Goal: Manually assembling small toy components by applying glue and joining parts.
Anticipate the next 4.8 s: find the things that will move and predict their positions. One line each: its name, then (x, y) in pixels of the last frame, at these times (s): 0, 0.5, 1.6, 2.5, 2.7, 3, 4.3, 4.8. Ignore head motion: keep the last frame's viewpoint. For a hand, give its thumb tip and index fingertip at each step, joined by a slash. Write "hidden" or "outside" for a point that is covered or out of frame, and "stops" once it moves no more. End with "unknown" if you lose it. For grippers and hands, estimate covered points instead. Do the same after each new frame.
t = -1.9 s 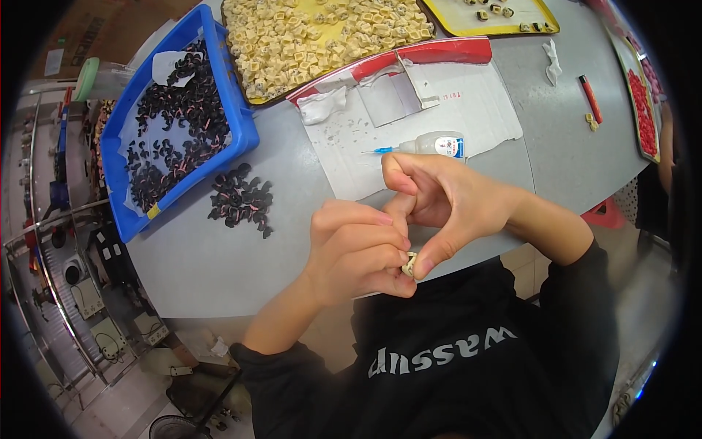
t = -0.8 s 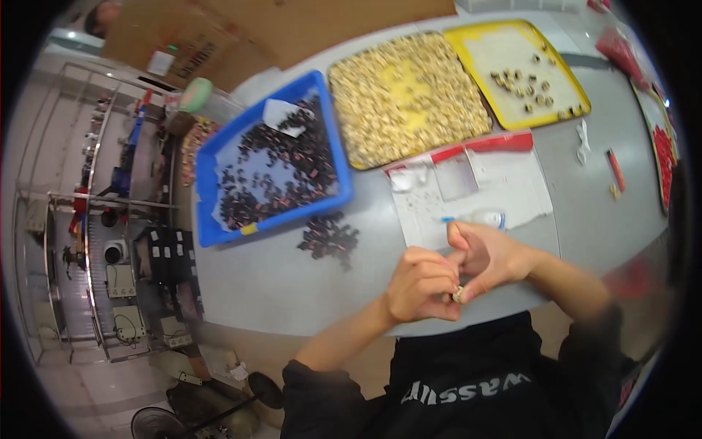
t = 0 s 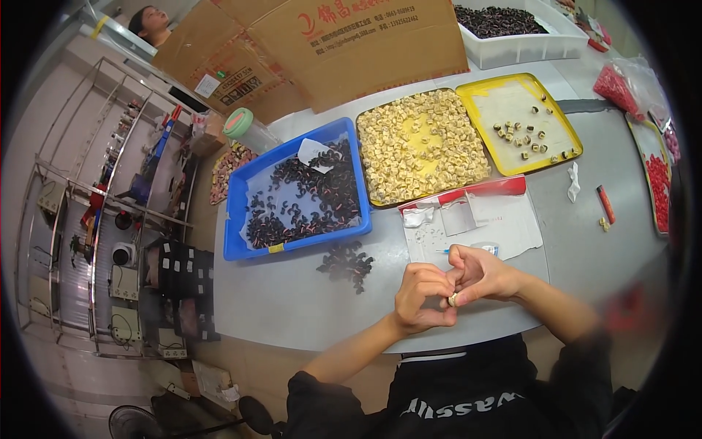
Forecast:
cream toy head with black hair: (452, 300) (450, 295) (447, 303) (445, 309) (442, 294) (441, 279) stops
left hand: (460, 303)/(449, 291) (450, 296)/(444, 286) (449, 301)/(445, 292) (463, 319)/(446, 299) (450, 301)/(441, 286) (444, 287)/(443, 270) (444, 289)/(443, 271) (445, 293)/(445, 274)
right hand: (458, 304)/(462, 271) (456, 298)/(459, 271) (450, 309)/(440, 312) (450, 321)/(438, 317) (447, 303)/(434, 306) (450, 276)/(431, 286) (449, 282)/(432, 289) (451, 284)/(438, 292)

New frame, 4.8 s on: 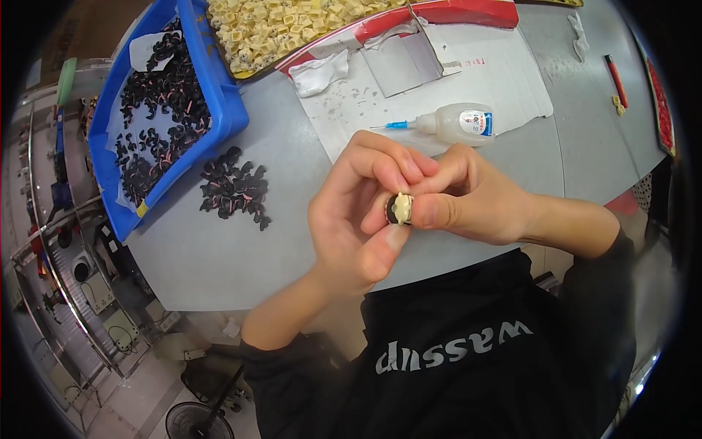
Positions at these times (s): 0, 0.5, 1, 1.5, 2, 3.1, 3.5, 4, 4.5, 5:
cream toy head with black hair: (399, 209) (393, 187) (394, 186) (392, 193) (398, 216) (395, 202) (396, 200) (399, 200) (396, 183) (398, 202)
left hand: (407, 220)/(400, 187) (403, 207)/(394, 172) (401, 202)/(391, 161) (399, 209)/(390, 166) (394, 251)/(399, 184) (390, 225)/(401, 178) (391, 223)/(400, 178) (395, 217)/(400, 179) (391, 205)/(397, 164) (402, 214)/(402, 178)
right hand: (420, 223)/(391, 229) (415, 192)/(377, 220) (424, 184)/(383, 209) (417, 192)/(376, 214) (417, 213)/(379, 231) (419, 196)/(379, 214) (417, 195)/(390, 225) (417, 198)/(398, 231) (421, 172)/(401, 206) (414, 201)/(383, 213)

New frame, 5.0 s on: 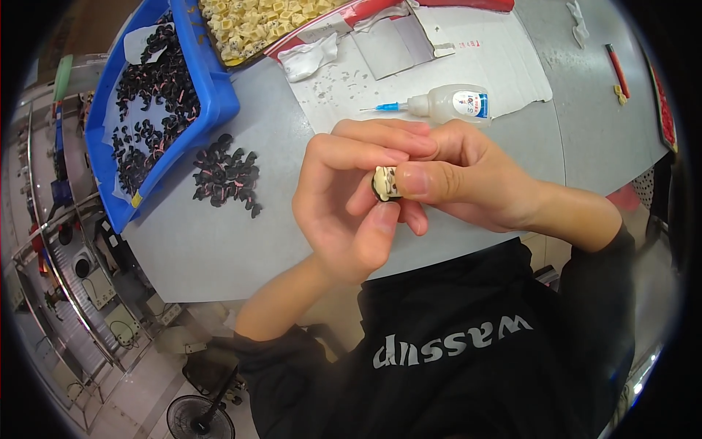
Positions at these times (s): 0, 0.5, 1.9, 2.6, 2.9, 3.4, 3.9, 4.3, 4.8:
cream toy head with black hair: (386, 183) (383, 189) (409, 174) stops
glue bottle with blue nozzle: (453, 103) (453, 103) (448, 103) (429, 69) (427, 50) outside outside outside (483, 15)
curved black toy hair piece: hidden hidden (255, 212) (255, 212) (258, 207) (307, 176) (397, 130) (432, 162) (428, 172)
left hand: (392, 197)/(390, 158) (386, 207)/(389, 165) (403, 179)/(407, 165) (263, 220)/(249, 214) (266, 208)/(258, 207) (289, 176)/(302, 157) (391, 147)/(391, 115) (436, 190)/(427, 140) (433, 196)/(423, 153)
right hand: (403, 182)/(372, 197) (400, 194)/(376, 206) (487, 124)/(481, 76) (467, 112)/(457, 59) (461, 99)/(447, 37) outside outside outside outside

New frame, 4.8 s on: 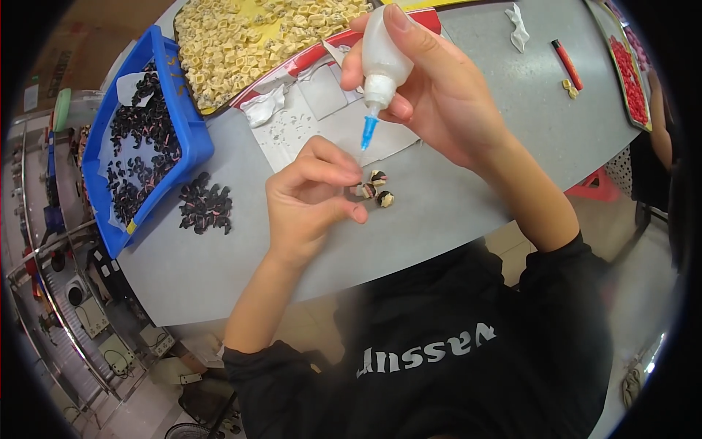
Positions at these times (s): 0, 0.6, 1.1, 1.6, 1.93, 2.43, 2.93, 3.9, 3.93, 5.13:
glue bottle with blue nozzle: (386, 53) (382, 72) (381, 73) (382, 73) (384, 71) (391, 67) (393, 67) (337, 137) (336, 144) (331, 149)
curved black toy hair piece: (352, 192) (345, 189) (344, 189) (344, 189) (344, 188) (341, 187) (341, 184) (178, 157) (175, 157) (307, 158)
right hand: (400, 3)/(354, 38) (378, 38)/(361, 47) (375, 46)/(363, 47) (378, 47)/(365, 48) (380, 44)/(369, 46) (385, 32)/(374, 40) (394, 38)/(382, 32) (340, 145)/(343, 121) (342, 153)/(339, 130) (561, 75)/(558, 66)

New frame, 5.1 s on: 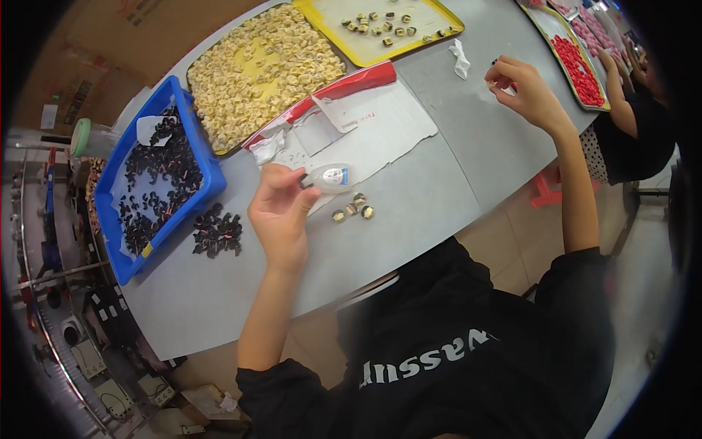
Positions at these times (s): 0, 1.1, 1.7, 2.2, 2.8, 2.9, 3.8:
curved black toy hair piece: (304, 181) (299, 188) (316, 200) (333, 216) (341, 218) (343, 225) hidden
cream toy head with printed face: hidden (304, 182) (316, 192) (336, 210) (345, 219) (348, 222) (364, 254)
left hand: (318, 190)/(300, 176) (317, 199)/(294, 187) (337, 210)/(309, 191) (352, 223)/(326, 210) (362, 224)/(333, 205) (359, 224)/(334, 210) (370, 261)/(354, 249)
right hand: (498, 88)/(494, 82) (325, 187)/(313, 168) (331, 189)/(324, 181) (345, 215)/(344, 179) (354, 221)/(345, 168) (356, 225)/(346, 169) (372, 256)/(353, 191)

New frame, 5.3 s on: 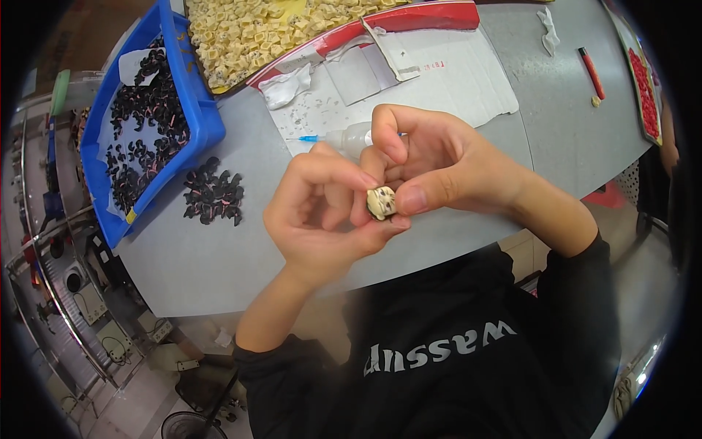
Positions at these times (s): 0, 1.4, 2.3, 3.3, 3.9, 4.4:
curved black toy hair piece: hidden (378, 241) (374, 230) hidden hidden (339, 207)
cream toy head with printed face: (382, 202) (389, 239) (386, 228) (373, 197) (371, 207) (352, 204)
left hand: (407, 224)/(371, 179) (391, 246)/(374, 214) (396, 240)/(374, 204) (377, 210)/(362, 172) (371, 222)/(360, 182) (349, 214)/(335, 179)
right hand: (408, 213)/(405, 155) (409, 254)/(395, 175) (409, 251)/(396, 171) (388, 211)/(399, 150) (389, 223)/(397, 156) (404, 182)/(419, 129)

